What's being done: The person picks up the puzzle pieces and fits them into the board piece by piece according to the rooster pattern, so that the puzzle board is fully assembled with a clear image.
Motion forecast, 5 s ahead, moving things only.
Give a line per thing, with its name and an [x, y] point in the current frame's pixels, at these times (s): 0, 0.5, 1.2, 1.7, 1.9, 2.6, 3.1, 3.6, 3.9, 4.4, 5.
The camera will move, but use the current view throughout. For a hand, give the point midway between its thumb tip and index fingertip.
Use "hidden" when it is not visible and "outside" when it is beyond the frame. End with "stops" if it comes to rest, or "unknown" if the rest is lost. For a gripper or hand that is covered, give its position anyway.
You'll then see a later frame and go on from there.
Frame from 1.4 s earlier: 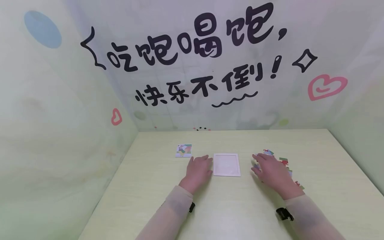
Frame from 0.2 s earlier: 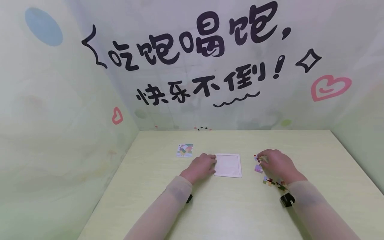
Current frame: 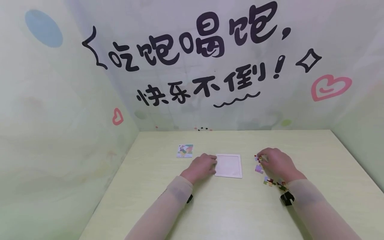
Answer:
lilac corner puzzle piece with red and yellow details: [259, 159] [258, 158] [257, 158] [257, 157] [256, 157] [250, 157] [245, 156] [236, 159] [233, 160] [229, 160] [226, 160]
right hand: [261, 161] [260, 161] [260, 161] [259, 160] [259, 160] [253, 160] [248, 160] [239, 162] [236, 163] [232, 163] [229, 162]

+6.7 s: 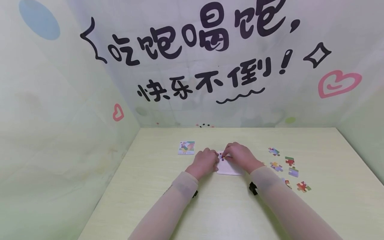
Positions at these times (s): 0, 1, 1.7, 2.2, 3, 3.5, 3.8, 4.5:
right hand: [226, 158] [225, 158] [233, 158] [243, 157] [256, 156] [263, 156] [267, 155] [274, 155]

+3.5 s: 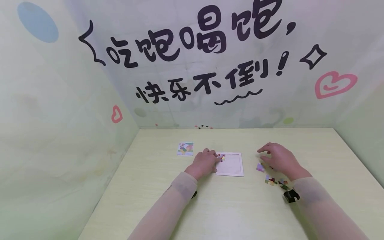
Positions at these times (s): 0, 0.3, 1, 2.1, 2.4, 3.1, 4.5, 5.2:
blue and lilac edge puzzle piece: [270, 153] [270, 153] [273, 152] [273, 152] [272, 152] [271, 152] [260, 151] [250, 153]
right hand: [261, 156] [265, 156] [272, 155] [274, 155] [274, 155] [273, 154] [261, 154] [252, 157]

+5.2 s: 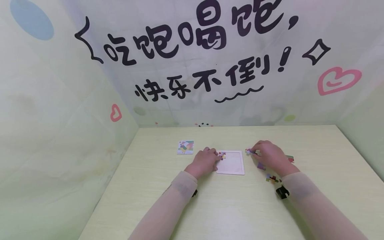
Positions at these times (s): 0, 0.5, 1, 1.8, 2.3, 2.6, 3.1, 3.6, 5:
blue and lilac edge puzzle piece: [251, 152] [246, 153] [242, 155] [235, 157] [231, 156] stops
right hand: [253, 156] [248, 157] [244, 159] [238, 160] [235, 158] [233, 159] stops

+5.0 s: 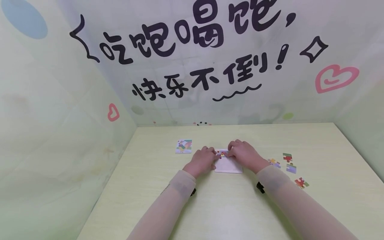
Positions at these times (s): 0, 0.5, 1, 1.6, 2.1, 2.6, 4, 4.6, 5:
right hand: [229, 157] [229, 157] [231, 155] [245, 151] [256, 151] [269, 152] [284, 152] [290, 156] [290, 158]

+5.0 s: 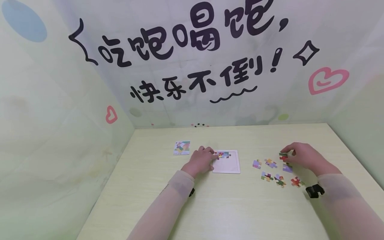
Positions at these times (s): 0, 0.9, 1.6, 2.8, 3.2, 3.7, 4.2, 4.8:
red and green corner puzzle piece: [284, 157] [284, 157] [283, 157] [272, 154] [265, 154] [260, 154] [255, 154] [249, 155]
right hand: [285, 158] [285, 158] [286, 158] [273, 157] [267, 157] [261, 156] [257, 156] [251, 158]

